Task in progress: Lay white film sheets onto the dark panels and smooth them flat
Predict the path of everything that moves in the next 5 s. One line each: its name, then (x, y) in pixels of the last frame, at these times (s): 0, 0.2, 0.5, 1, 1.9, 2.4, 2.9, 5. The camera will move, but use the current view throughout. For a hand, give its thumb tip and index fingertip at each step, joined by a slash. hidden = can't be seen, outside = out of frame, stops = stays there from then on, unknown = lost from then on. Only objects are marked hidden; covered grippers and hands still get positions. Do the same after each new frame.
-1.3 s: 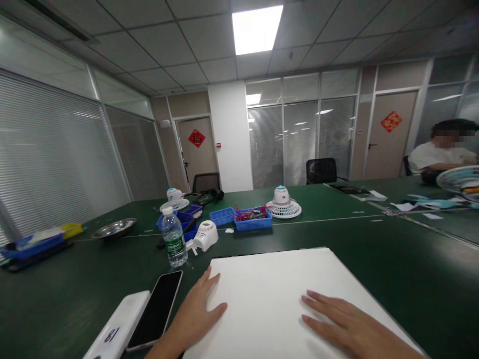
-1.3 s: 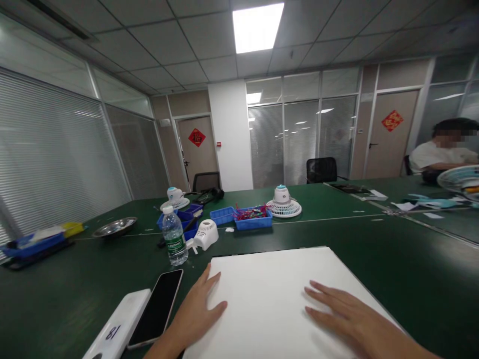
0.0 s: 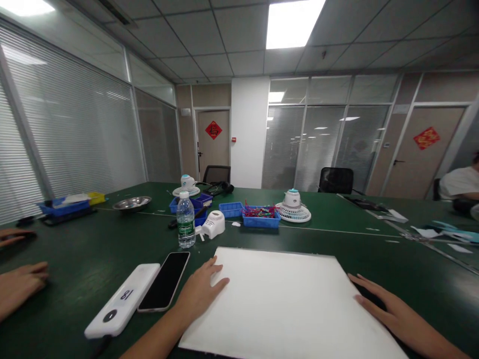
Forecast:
dark glossy panel: (273, 307) (273, 307) hidden hidden (298, 299) (303, 298) (300, 294) outside
white film sheet: (277, 302) (277, 302) (277, 302) (277, 302) (296, 295) (299, 281) (296, 274) hidden
left hand: (226, 281)/(224, 269) (228, 275)/(224, 267) (228, 271)/(224, 262) (228, 273)/(226, 262) (228, 271)/(226, 259) (224, 279)/(230, 256) (226, 276)/(235, 263) (229, 273)/(234, 264)
right hand: (360, 299)/(351, 278) (362, 297)/(354, 278) (356, 294)/(349, 273) (347, 290)/(349, 278) unknown

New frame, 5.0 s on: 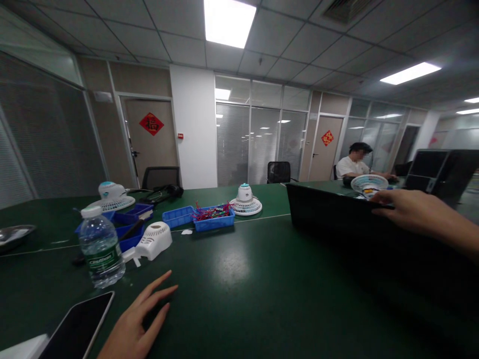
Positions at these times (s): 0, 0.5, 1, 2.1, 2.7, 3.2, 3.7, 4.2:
dark glossy panel: (367, 254) (321, 277) (243, 321) (238, 319) (242, 314) stops
left hand: (167, 305)/(176, 289) (163, 298)/(171, 285) (161, 296)/(166, 289) (173, 314)/(176, 292) (174, 307)/(172, 287) (171, 302)/(170, 282) (172, 304)/(172, 286) (171, 311)/(175, 298)
right hand: (373, 210)/(373, 202) (355, 261)/(342, 252) outside outside/(274, 303) (312, 227)/(321, 245) (298, 231)/(310, 245) (307, 229)/(310, 238) (346, 236)/(347, 239)

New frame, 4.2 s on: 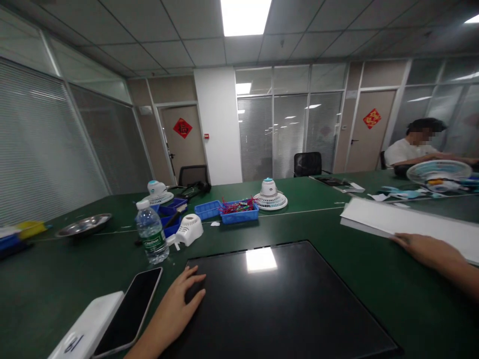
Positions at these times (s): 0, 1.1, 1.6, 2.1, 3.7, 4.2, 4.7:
translucent film sheet: (412, 229) (431, 264) (269, 298) (266, 297) hidden hidden hidden
translucent film sheet: hidden hidden (456, 259) (452, 258) (265, 296) (259, 303) (259, 303)
left hand: (202, 289)/(205, 279) (191, 286)/(199, 277) (186, 277)/(195, 266) (194, 287)/(186, 258) (204, 286)/(204, 268) unknown
right hand: (393, 237)/(394, 240) (383, 267)/(367, 256) outside/(272, 349) (349, 251)/(342, 232) (330, 266)/(321, 264) unknown

